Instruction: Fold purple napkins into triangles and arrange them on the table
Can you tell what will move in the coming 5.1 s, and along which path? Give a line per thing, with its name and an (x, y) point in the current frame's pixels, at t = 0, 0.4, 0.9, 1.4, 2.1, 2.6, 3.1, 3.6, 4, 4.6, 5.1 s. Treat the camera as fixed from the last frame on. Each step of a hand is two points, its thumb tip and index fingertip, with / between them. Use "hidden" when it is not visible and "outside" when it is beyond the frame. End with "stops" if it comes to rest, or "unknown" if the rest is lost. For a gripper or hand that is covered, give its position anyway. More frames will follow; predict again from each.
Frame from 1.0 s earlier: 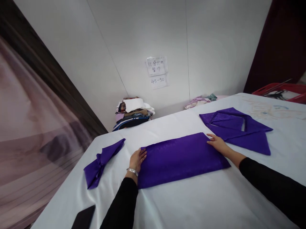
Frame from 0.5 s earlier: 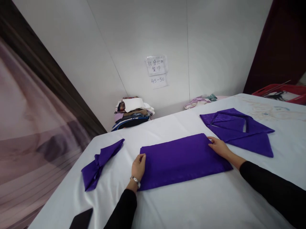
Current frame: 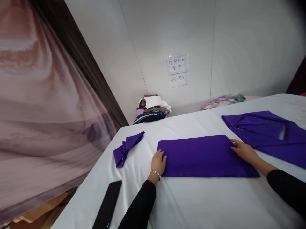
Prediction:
purple cloth napkin: (201, 157) (202, 158) (203, 161) (203, 163) (202, 162) (202, 162) (195, 160) (198, 161) stops
left hand: (164, 156)/(164, 152) (159, 159)/(156, 156) (156, 167)/(155, 164) (155, 167)/(155, 165) (157, 166)/(157, 170) (156, 168)/(155, 174) (155, 168)/(155, 172) (156, 170)/(155, 176) (171, 165)/(168, 159) (164, 162)/(159, 155) (218, 170)/(207, 156)

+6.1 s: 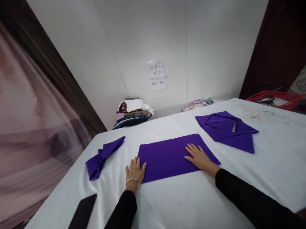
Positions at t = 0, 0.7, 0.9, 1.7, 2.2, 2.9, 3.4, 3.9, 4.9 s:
left hand: (145, 164)/(138, 158) (160, 147)/(153, 143) (144, 149)/(138, 147) (155, 158)/(148, 152) (155, 157)/(148, 151) (159, 165)/(152, 158) (155, 165)/(147, 159) (151, 166)/(145, 161) (139, 165)/(133, 161)
right hand: (186, 158)/(185, 148) (202, 159)/(197, 153) (201, 159)/(197, 154) (160, 157)/(161, 147) (191, 140)/(194, 134) (175, 168)/(174, 157) (198, 161)/(194, 156) (186, 160)/(184, 151) (203, 155)/(199, 151)

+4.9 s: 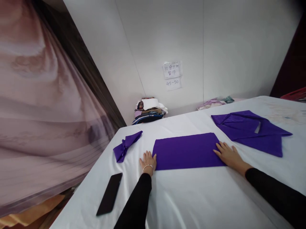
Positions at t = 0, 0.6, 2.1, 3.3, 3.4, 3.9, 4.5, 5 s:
purple cloth napkin: (188, 151) (188, 151) (188, 151) (191, 162) (190, 166) (194, 164) (205, 154) (204, 155)
left hand: (155, 155)/(150, 151) (162, 142)/(157, 139) (152, 162)/(148, 158) (157, 176)/(156, 176) (159, 184)/(157, 185) (161, 168)/(154, 176) (194, 154)/(195, 154) (193, 162)/(193, 158)
right hand: (217, 152)/(213, 148) (194, 140)/(196, 134) (224, 159)/(225, 150) (172, 187)/(164, 169) (172, 193)/(162, 181) (178, 184)/(169, 178) (212, 152)/(213, 151) (220, 149)/(221, 149)

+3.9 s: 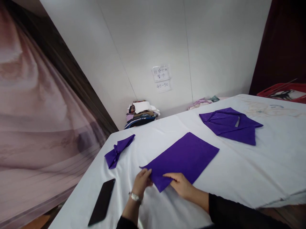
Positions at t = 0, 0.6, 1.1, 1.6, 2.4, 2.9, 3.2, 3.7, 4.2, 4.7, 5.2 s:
purple cloth napkin: (182, 160) (193, 151) (192, 151) (193, 153) (193, 153) (193, 152) (195, 147) (195, 147) (194, 149) (194, 150) (194, 151)
left hand: (153, 168)/(147, 176) (184, 151)/(185, 151) (184, 159)/(184, 155) (184, 153)/(179, 148) (182, 152)/(176, 148) (182, 151)/(176, 147) (201, 166)/(197, 154) (204, 168)/(195, 155) (199, 171)/(199, 169) (195, 172)/(196, 174) (194, 169)/(195, 172)
right hand: (170, 181)/(161, 176) (200, 148)/(201, 147) (207, 144)/(208, 144) (211, 148)/(214, 149) (214, 147)/(217, 150) (217, 146)/(219, 146) (201, 164)/(195, 153) (209, 153)/(205, 145) (219, 147)/(218, 148) (220, 149)/(219, 150) (199, 164)/(193, 153)

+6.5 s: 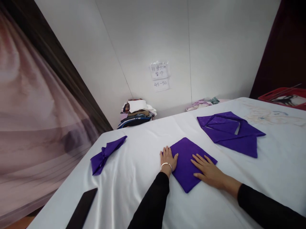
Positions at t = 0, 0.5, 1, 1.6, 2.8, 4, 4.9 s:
left hand: (178, 153)/(170, 148) (176, 154)/(170, 148) (177, 154)/(170, 147) (184, 156)/(175, 148) (172, 160)/(168, 153) (171, 150)/(166, 146) (183, 169)/(176, 158)
right hand: (195, 174)/(190, 160) (174, 151)/(173, 143) (178, 152)/(178, 142) (194, 156)/(194, 147) (186, 209)/(178, 184) (187, 217)/(179, 184) (213, 171)/(211, 158)

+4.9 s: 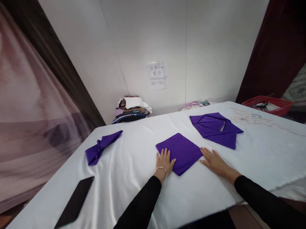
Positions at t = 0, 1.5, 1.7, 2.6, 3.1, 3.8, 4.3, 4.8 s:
purple cloth napkin: (179, 153) (179, 154) (180, 154) (179, 157) (180, 161) (181, 161) (177, 156) (176, 155)
left hand: (176, 159)/(170, 151) (183, 177)/(184, 173) (182, 177)/(182, 175) (186, 185)/(185, 174) (187, 191)/(184, 173) (188, 178)/(191, 175) (166, 168)/(161, 157) (157, 169)/(156, 160)
right hand: (201, 161)/(199, 151) (176, 138)/(171, 137) (178, 138)/(175, 137) (196, 156)/(195, 146) (194, 175)/(191, 165) (197, 173)/(188, 167) (179, 149)/(180, 150) (175, 146)/(175, 142)

